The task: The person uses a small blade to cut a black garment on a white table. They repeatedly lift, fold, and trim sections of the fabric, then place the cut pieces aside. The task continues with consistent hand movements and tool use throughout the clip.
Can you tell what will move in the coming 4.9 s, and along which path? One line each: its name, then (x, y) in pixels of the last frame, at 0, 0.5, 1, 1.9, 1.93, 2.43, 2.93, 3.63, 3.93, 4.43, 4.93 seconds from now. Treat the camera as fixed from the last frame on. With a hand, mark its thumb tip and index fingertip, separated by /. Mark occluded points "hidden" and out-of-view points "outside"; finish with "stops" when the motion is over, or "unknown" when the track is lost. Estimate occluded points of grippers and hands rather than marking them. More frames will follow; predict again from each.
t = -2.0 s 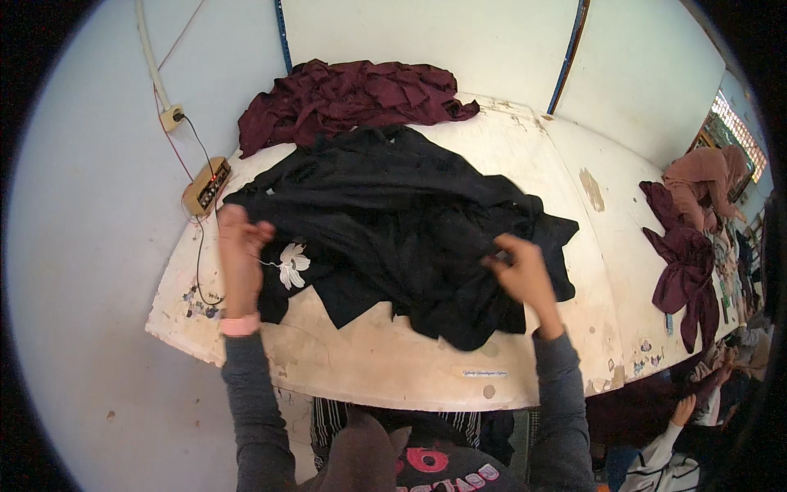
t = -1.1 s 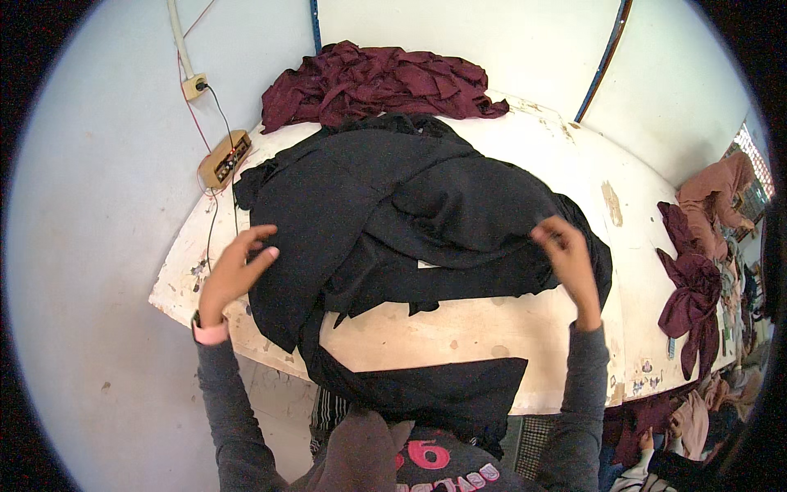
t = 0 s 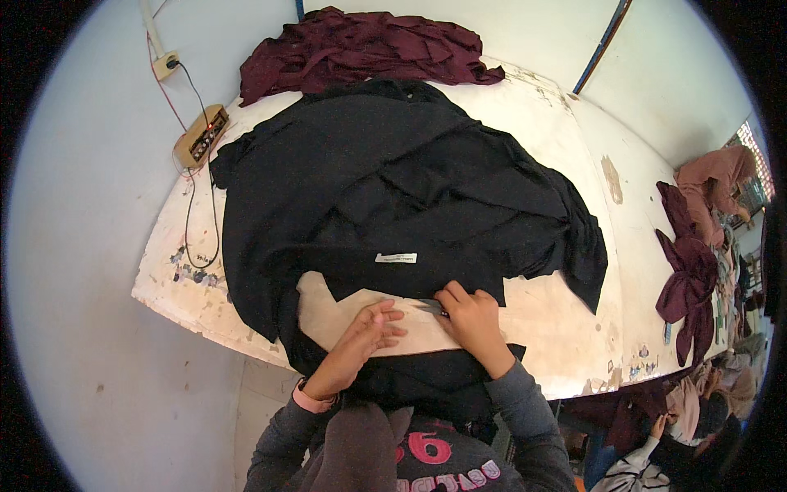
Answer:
black garment with white flowers: (393, 221) (388, 228) (392, 237) (372, 229) (366, 222) (302, 254) (327, 67) (377, 216) stops
small thread snips: (434, 307) (448, 330) (450, 357) (414, 279) (391, 269) (574, 75) hidden (429, 304) (439, 316) (446, 268) (441, 269)
left hand: (378, 317)/(393, 305) (387, 312)/(378, 291) (388, 319)/(383, 285) (394, 332)/(383, 293) (396, 333)/(386, 294) (413, 318)/(421, 294) unknown
right hand: (436, 315)/(440, 298) (439, 340)/(443, 321) (440, 369)/(442, 346) (392, 292)/(389, 267) (370, 288)/(364, 256) (182, 171)/(190, 164) unknown

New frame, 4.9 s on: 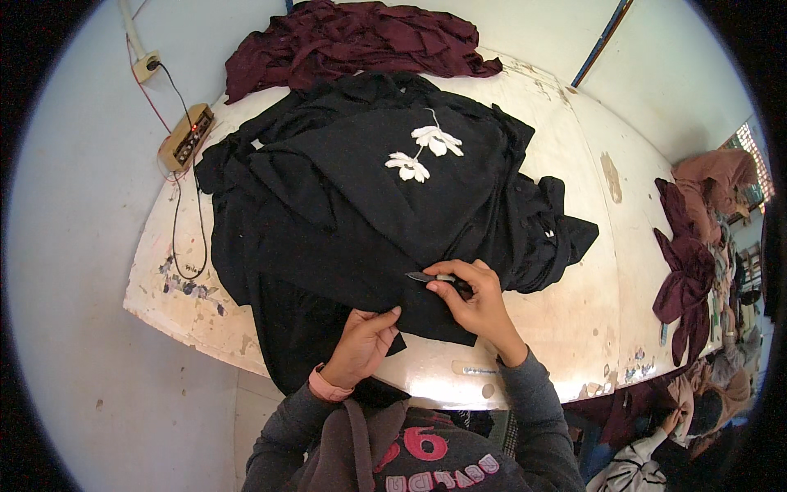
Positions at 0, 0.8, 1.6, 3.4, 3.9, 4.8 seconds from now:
black garment with white flowers: (369, 228) (359, 230) (340, 239) (339, 229) (341, 232) (344, 235)
small thread snips: (437, 279) (417, 299) (384, 270) (353, 268) (363, 265) (379, 309)
left hand: (394, 308)/(405, 287) (362, 296)/(376, 286) (311, 306)/(327, 281) (302, 298)/(339, 271) (306, 298)/(344, 270) (309, 312)/(307, 261)
right hand: (428, 291)/(430, 274) (420, 304)/(419, 287) (379, 284)/(377, 261) (343, 273)/(349, 257) (353, 276)/(359, 256) (345, 308)/(353, 264)

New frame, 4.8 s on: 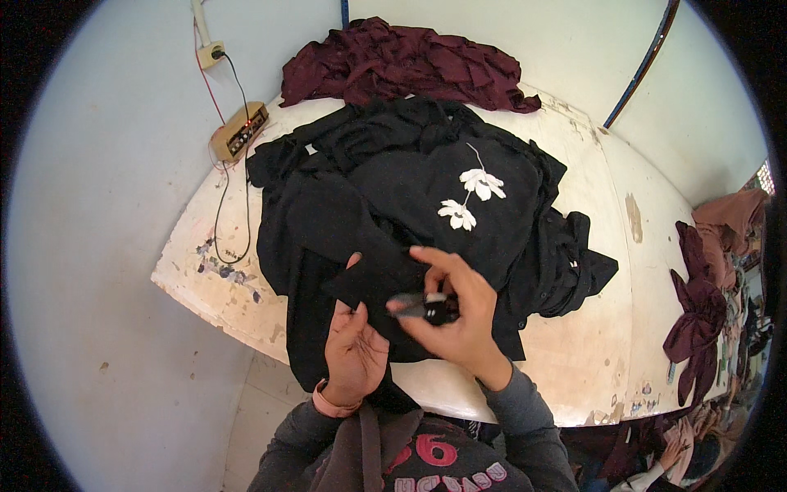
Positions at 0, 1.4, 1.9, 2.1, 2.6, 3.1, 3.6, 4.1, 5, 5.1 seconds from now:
black garment with white flowers: (400, 240) (394, 259) (407, 246) (404, 242) (406, 246) (401, 246) (405, 248) (396, 247) (415, 295) (411, 295)
small thread snips: (424, 309) (448, 245) (470, 305) (462, 301) (447, 331) (458, 310) (424, 299) (452, 260) (419, 267) (393, 251)
left hand: (356, 305)/(359, 260) (287, 264)/(309, 233) (278, 249)/(290, 241) (403, 319)/(416, 323) (424, 326)/(419, 318) (424, 330)/(425, 306) (434, 342)/(434, 314) (443, 356)/(437, 319) (406, 372)/(411, 370) (411, 388)/(395, 393)
right hand: (392, 304)/(407, 265) (443, 259)/(449, 241) (447, 299)/(458, 307) (434, 300)/(441, 307) (441, 315)/(445, 297) (460, 319)/(464, 302) (429, 307)/(435, 290) (428, 273)/(448, 249) (406, 270)/(411, 216) (388, 255)/(386, 221)

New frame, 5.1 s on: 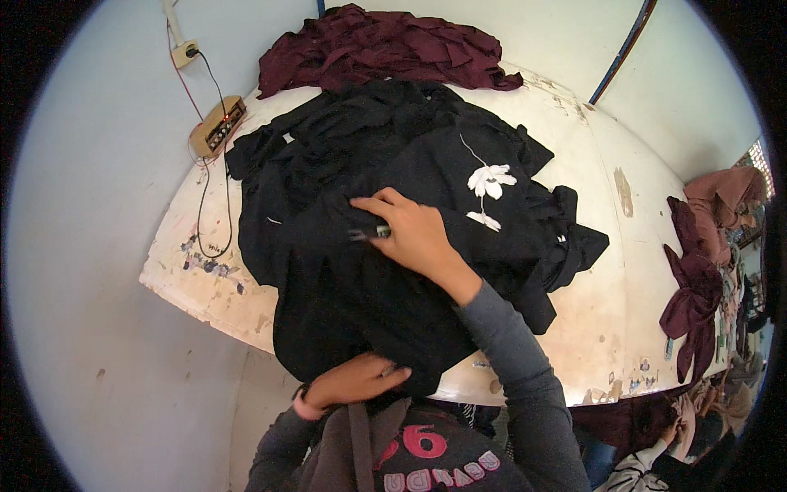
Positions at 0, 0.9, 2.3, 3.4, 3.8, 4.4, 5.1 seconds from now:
black garment with white flowers: (393, 277) (414, 255) (402, 251) (402, 268) (397, 272) (389, 267) (390, 279)
small thread snips: (371, 232) (507, 169) (524, 160) (418, 230) (412, 241) (412, 241) (416, 259)
left hand: (400, 372)/(385, 378) (410, 383)/(393, 373) (304, 275)/(303, 229) (334, 270)/(299, 209) (355, 264)/(335, 258) (353, 262)/(339, 234) (359, 280)/(355, 269)
right hand: (367, 237)/(363, 203) (480, 167)/(490, 161) (522, 166)/(524, 133) (390, 249)/(391, 218) (383, 262)/(386, 231) (396, 252)/(407, 230) (403, 264)/(413, 254)

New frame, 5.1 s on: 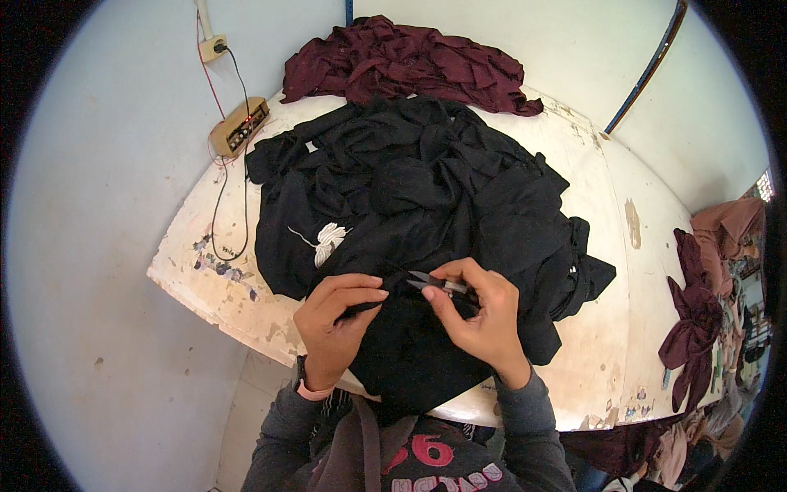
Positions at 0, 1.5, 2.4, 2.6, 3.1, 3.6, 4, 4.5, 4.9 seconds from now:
black garment with white flowers: (412, 301) (415, 269) (422, 272) (424, 273) (426, 273) (430, 276) stops
small thread snips: (439, 284) (424, 289) (427, 308) (425, 310) (455, 309) (434, 316) (473, 294) (461, 314) (449, 320)
left hand: (380, 299)/(378, 290) (392, 296)/(391, 287) (381, 305)/(374, 313) (384, 307)/(378, 314) (388, 315)/(384, 316) (390, 301)/(377, 282) (418, 331)/(422, 314) (394, 306)/(395, 300) (393, 311)/(405, 299)
right hand: (426, 288)/(437, 279) (422, 299)/(432, 284) (424, 315)/(435, 299) (422, 321)/(432, 304) (431, 310)/(449, 295) (419, 318)/(438, 300) (442, 301)/(442, 299) (442, 318)/(453, 299) (434, 325)/(444, 311)

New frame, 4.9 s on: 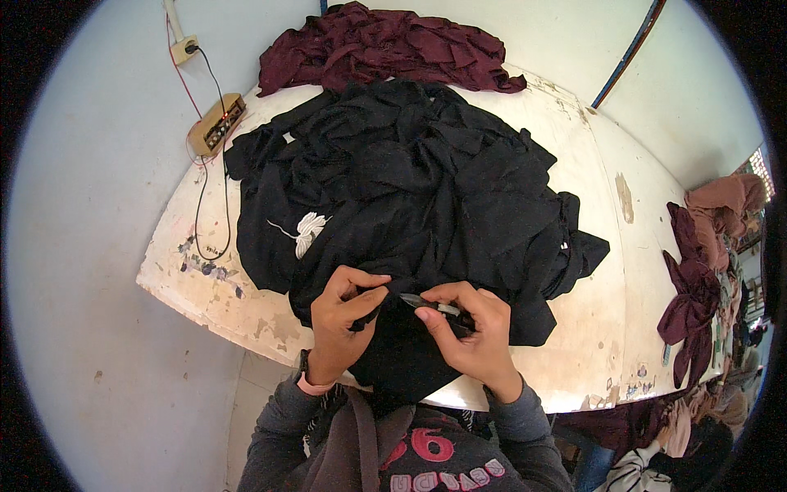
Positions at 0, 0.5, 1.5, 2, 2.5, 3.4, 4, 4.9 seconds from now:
black garment with white flowers: (412, 264) (414, 265) (411, 267) (398, 272) (393, 272) (406, 265) (405, 268) (401, 274)
small thread snips: (434, 305) (434, 307) (438, 302) (431, 281) (438, 274) (367, 319) (359, 333) (525, 231)
left hand: (377, 299)/(387, 286) (377, 305)/(395, 292) (380, 305)/(394, 291) (331, 251)/(332, 234) (323, 291)/(324, 279) (353, 321)/(325, 298) (348, 330)/(327, 294) (287, 261)/(296, 239)
right hand: (419, 311)/(428, 296) (419, 312)/(427, 300) (422, 312)/(438, 291) (404, 287)/(413, 281) (405, 271)/(412, 266) (381, 321)/(365, 300) (384, 329)/(365, 305) (505, 228)/(511, 216)

